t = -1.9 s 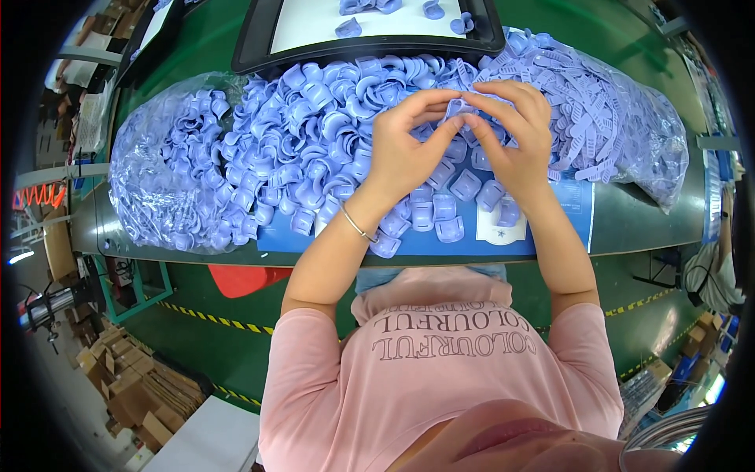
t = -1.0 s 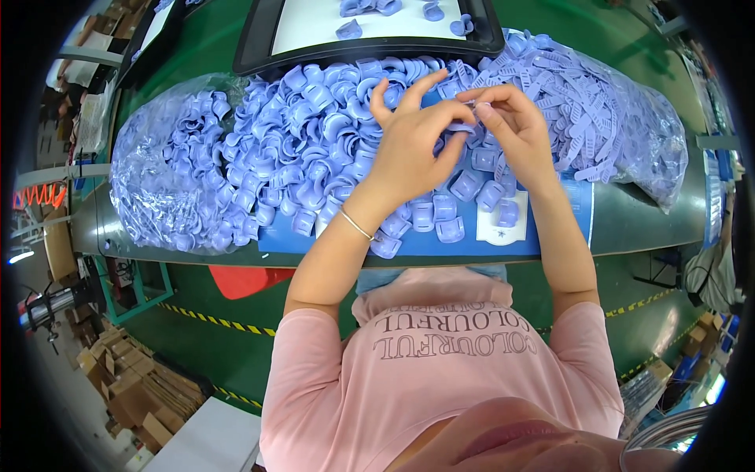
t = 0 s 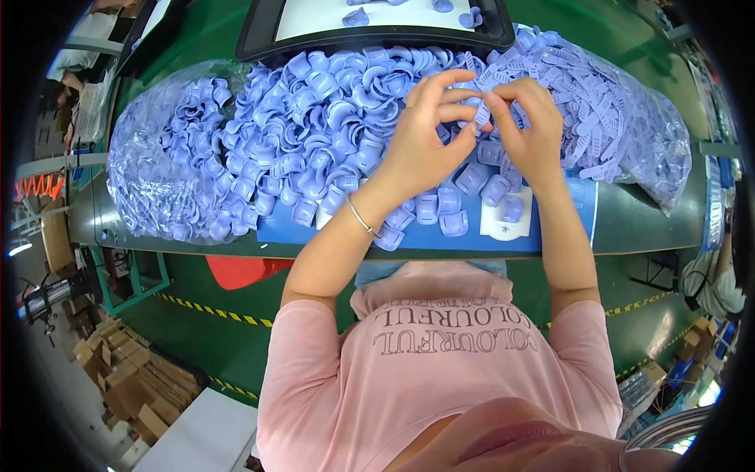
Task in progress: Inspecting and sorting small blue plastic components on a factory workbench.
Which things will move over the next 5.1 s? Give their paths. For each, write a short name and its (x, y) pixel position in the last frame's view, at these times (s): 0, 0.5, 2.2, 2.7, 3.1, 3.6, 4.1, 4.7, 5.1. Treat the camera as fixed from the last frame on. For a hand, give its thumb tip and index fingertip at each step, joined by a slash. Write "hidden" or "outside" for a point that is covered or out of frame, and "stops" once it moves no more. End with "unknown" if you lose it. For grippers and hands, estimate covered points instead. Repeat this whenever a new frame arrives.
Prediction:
blue curved plastic shell: (480, 113) (468, 103) hidden hidden hidden hidden hidden hidden hidden
bunch of blue plastic pieces: (438, 204) (438, 204) (425, 193) (429, 132) (417, 151) (453, 104) (459, 101) hidden hidden
left hand: (474, 130)/(466, 78) (463, 119)/(456, 67) (277, 440)/(278, 457) outside/(328, 470) (452, 223)/(472, 210) (470, 159)/(485, 144) (464, 154)/(472, 137) (464, 84)/(454, 79) (422, 72)/(423, 75)
right hand: (491, 100)/(497, 99) (481, 112)/(484, 104) (416, 239)/(395, 213) (427, 170)/(398, 171) (452, 142)/(434, 134) unknown

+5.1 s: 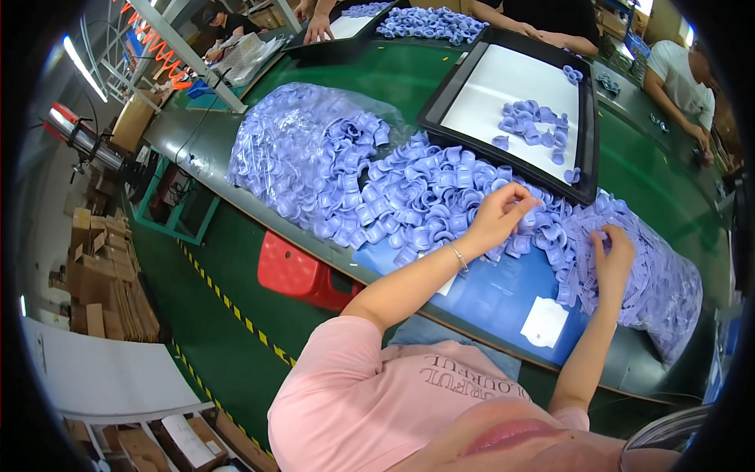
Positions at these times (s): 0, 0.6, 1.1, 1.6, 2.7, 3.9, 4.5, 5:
blue curved plastic shell: (530, 216) (527, 213) (535, 224) (530, 217) (530, 224) (522, 217) (528, 232) (537, 233)
left hand: (531, 201)/(529, 203) (523, 196)/(527, 200) (536, 233)/(537, 215) (529, 223)/(532, 211) (526, 231)/(528, 218) (508, 217)/(509, 216) (521, 230)/(518, 228) (535, 243)/(545, 216)
right hand: (594, 236)/(602, 233) (594, 233)/(606, 231) (552, 227)/(547, 224) (557, 230)/(551, 227) (542, 235)/(533, 242) (520, 235)/(521, 233) (516, 246)/(525, 237) (547, 236)/(551, 232)

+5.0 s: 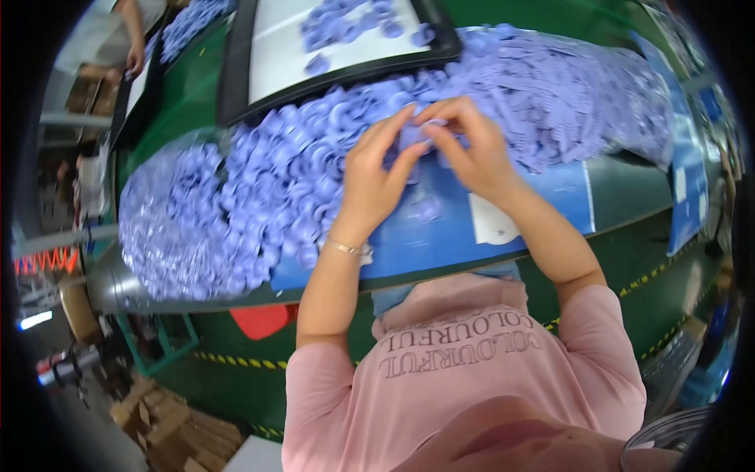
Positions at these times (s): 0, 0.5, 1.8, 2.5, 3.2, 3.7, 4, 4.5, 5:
left hand: (422, 146)/(411, 109) (426, 151)/(421, 123) (414, 143)/(409, 115) stops

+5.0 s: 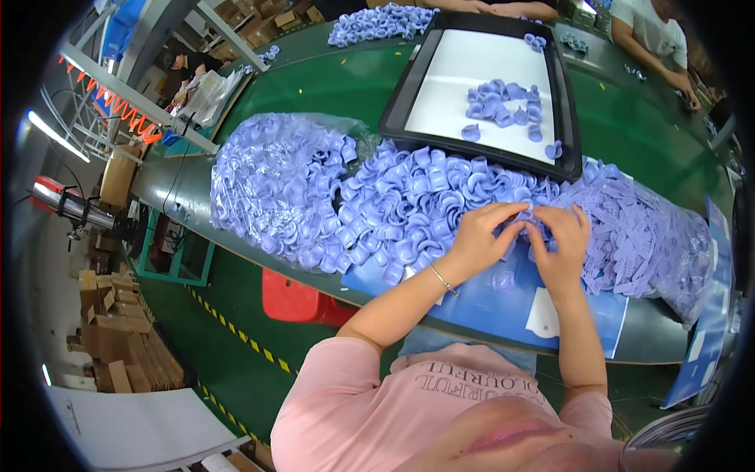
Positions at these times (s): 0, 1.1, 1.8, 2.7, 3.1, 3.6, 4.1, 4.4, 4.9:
blue curved plastic shell: (526, 216) (537, 226) (532, 217) (537, 232) (532, 232) (528, 230) (521, 225) stops
left hand: (519, 225)/(526, 204) (528, 235)/(534, 224) (525, 221)/(524, 193) (527, 229)/(537, 220) (524, 233)/(539, 204) (526, 240)/(535, 199) (519, 234)/(528, 190) (523, 235)/(534, 203) (524, 235)/(516, 182)
right hand: (533, 227)/(539, 215) (548, 221)/(546, 215) (540, 232)/(541, 229) (548, 227)/(549, 227) (540, 226)/(544, 223) (537, 226)/(542, 223) (535, 228)/(537, 225) stops

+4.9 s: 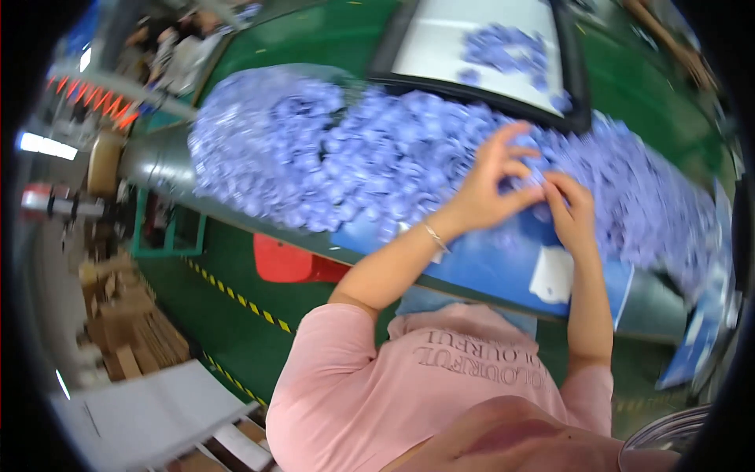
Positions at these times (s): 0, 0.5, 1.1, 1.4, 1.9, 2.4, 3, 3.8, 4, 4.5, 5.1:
blue curved plastic shell: hidden hidden hidden (527, 192) (514, 207) (555, 174) (517, 156) (537, 159) (544, 158) (538, 166) (533, 164)
blue slotted plastic strap: hidden hidden hidden hidden hidden hidden hidden (579, 183) (579, 174) (570, 178) (557, 184)
left hand: (533, 192)/(527, 134) (513, 148)/(495, 109) (489, 131)/(480, 97) (521, 201)/(531, 174) (513, 212)/(519, 199) (546, 183)/(550, 152) (520, 161)/(518, 149) (544, 166)/(532, 154) (542, 172)/(535, 158) (537, 174)/(538, 161) (529, 174)/(531, 156)
right hand: (547, 184)/(543, 181) (546, 150)/(533, 152) (516, 234)/(515, 204) (521, 266)/(529, 247) (524, 260)/(528, 244) (553, 187)/(551, 180) (596, 175)/(600, 170) (588, 163)/(566, 146) (585, 159)/(563, 142) (572, 171)/(554, 175) (562, 169)/(536, 183)

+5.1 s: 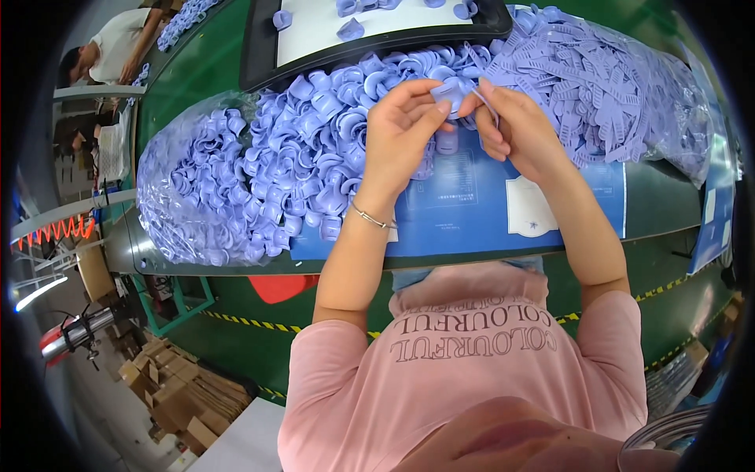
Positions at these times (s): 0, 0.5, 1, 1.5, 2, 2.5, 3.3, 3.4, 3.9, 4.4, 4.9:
blue curved plastic shell: (448, 93) (447, 95) (450, 91) (445, 93) (440, 97) (447, 102) (460, 99) (465, 98) (467, 104) (447, 96) (449, 101)
blue slotted plastic strap: (486, 104) (487, 129) (481, 115) (476, 121) (465, 114) (465, 116) hidden hidden hidden (476, 114) (463, 113)
left hand: (447, 106)/(443, 84) (444, 107)/(441, 87) (450, 111)/(448, 91) (447, 108)/(444, 88) (444, 106)/(449, 105) (450, 111)/(449, 109) (461, 114)/(458, 121) (462, 112)/(457, 114) (464, 113)/(461, 108) (459, 115)/(443, 92) (457, 117)/(458, 90)
right hand: (484, 84)/(461, 112) (469, 99)/(450, 130) (479, 89)/(457, 125) (464, 105)/(456, 117) (462, 112)/(457, 113) (465, 117)/(457, 114) (485, 106)/(480, 103) (499, 89)/(493, 84) (491, 93)/(485, 98) (478, 103)/(472, 111) (469, 108)/(464, 116)

